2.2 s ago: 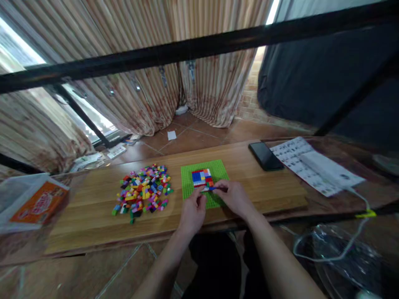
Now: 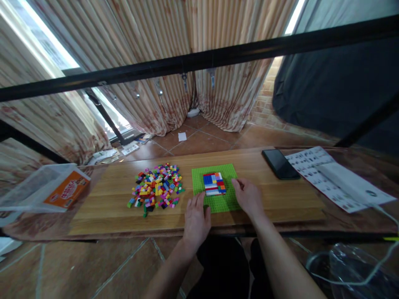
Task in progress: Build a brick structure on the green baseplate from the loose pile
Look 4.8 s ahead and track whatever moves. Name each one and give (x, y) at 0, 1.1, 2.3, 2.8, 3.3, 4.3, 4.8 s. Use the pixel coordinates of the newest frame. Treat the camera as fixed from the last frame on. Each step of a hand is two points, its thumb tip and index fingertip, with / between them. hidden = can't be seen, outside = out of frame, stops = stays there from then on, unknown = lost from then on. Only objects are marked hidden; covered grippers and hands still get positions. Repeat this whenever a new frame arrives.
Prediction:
left hand: (206, 208)/(206, 194) outside/(116, 284) (122, 204)/(125, 200) (123, 201)/(124, 200) (123, 201)/(125, 199) (124, 203)/(128, 198) (125, 203)/(129, 199)
right hand: (234, 180)/(233, 184) (246, 230)/(241, 223) unknown

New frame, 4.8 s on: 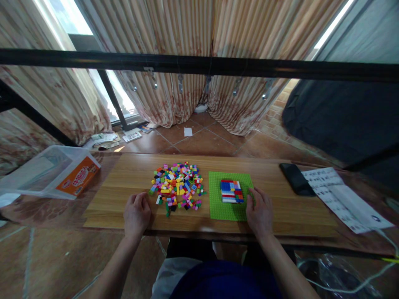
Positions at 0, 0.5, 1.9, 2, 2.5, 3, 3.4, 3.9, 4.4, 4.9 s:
small light blue brick: hidden (195, 188) (243, 198) (242, 198) (215, 209) (195, 197) (197, 198) stops
small orange brick: hidden hidden hidden hidden hidden hidden (187, 194) (233, 189) stops
right hand: (249, 196)/(247, 188) (197, 190)/(192, 188) (244, 199)/(243, 197) (242, 199)/(242, 196) (217, 211)/(213, 206) (195, 198)/(192, 197) (188, 196)/(186, 198) (233, 193)/(231, 193) stops

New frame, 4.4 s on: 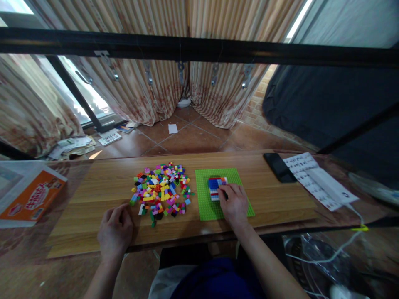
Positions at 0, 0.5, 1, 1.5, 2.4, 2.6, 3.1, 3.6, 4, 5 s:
small light blue brick: (188, 202) (188, 202) (188, 202) (188, 202) (188, 202) (188, 202) (188, 202) (188, 203) (208, 204) (223, 192)
right hand: (220, 189)/(218, 190) (221, 189)/(218, 189) (224, 189)/(220, 189) (225, 188)/(224, 183) (222, 185)/(224, 181) (236, 183)/(235, 182) (203, 213)/(199, 209) (189, 205)/(185, 206) (210, 206)/(205, 202) (224, 194)/(222, 190)

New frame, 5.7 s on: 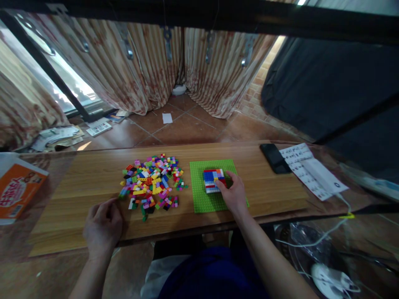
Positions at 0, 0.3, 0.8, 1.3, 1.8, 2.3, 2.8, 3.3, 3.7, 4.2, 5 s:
small yellow brick: hidden hidden hidden hidden hidden hidden (162, 190) (177, 215) hidden hidden (216, 204)
small red brick: hidden hidden hidden hidden hidden hidden (161, 192) (173, 217) (177, 230) (189, 229) (165, 215)
left hand: (115, 205)/(116, 200) (114, 205)/(115, 199) (114, 205)/(117, 200) (114, 207)/(118, 201) (114, 207)/(118, 201) (115, 207)/(119, 201) (115, 207)/(119, 201) (159, 226)/(157, 211) (178, 234)/(181, 226) (187, 236)/(191, 231) (168, 220)/(166, 209)
right hand: (217, 181)/(226, 172) (217, 180)/(224, 172) (236, 180)/(234, 177) (192, 211)/(188, 206) (176, 205)/(174, 200) (167, 192)/(165, 188) (162, 192)/(160, 188) (177, 216)/(174, 213) (179, 231)/(178, 232) (188, 230)/(187, 234) (214, 208)/(214, 206)

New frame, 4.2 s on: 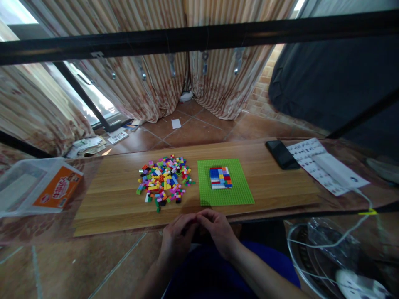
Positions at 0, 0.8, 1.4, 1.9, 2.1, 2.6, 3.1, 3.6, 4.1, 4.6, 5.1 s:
small yellow brick: hidden (220, 196) (221, 184) stops
small red brick: (196, 217) (175, 206) (159, 200) (162, 197) hidden hidden hidden hidden hidden hidden hidden
left hand: (194, 224)/(199, 219) (178, 210)/(176, 202) (161, 202)/(158, 198) (167, 197)/(164, 191) (199, 203)/(199, 192) (222, 203)/(220, 185) (223, 205)/(219, 187) (165, 210)/(166, 201) (151, 194)/(152, 189) (154, 194)/(157, 194) (149, 188)/(152, 183)
right hand: (195, 217)/(195, 222) (218, 199)/(219, 199) (224, 185)/(219, 184) (225, 185)/(221, 181) (233, 182)/(232, 178) (223, 180)/(229, 172) (223, 180)/(228, 174) (248, 176)/(247, 175) (254, 180)/(254, 178) (252, 181)/(251, 179) (251, 181)/(251, 179)

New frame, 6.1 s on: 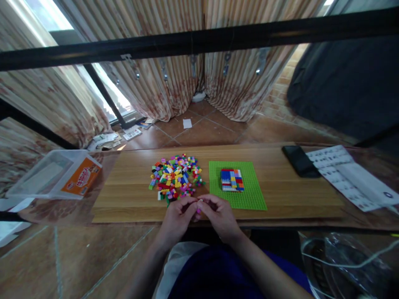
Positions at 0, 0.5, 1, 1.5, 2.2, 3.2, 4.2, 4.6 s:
small yellow brick: (199, 201) (195, 208) (189, 204) (195, 205) (225, 192) (233, 188) (233, 194) (233, 195)
small pink brick: (199, 210) (197, 210) (196, 209) (195, 209) (179, 196) hidden hidden hidden
left hand: (200, 204)/(202, 206) (197, 208)/(198, 210) (191, 206)/(188, 200) (199, 210)/(196, 211) (181, 198)/(177, 195) (215, 201)/(218, 193) (231, 205)/(233, 188) (228, 204)/(230, 192)
right hand: (199, 202)/(195, 201) (209, 192)/(206, 196) (194, 198)/(190, 199) (196, 206)/(195, 211) (224, 194)/(224, 193) (233, 188)/(232, 188) (237, 185)/(238, 185) (237, 196)/(236, 194)

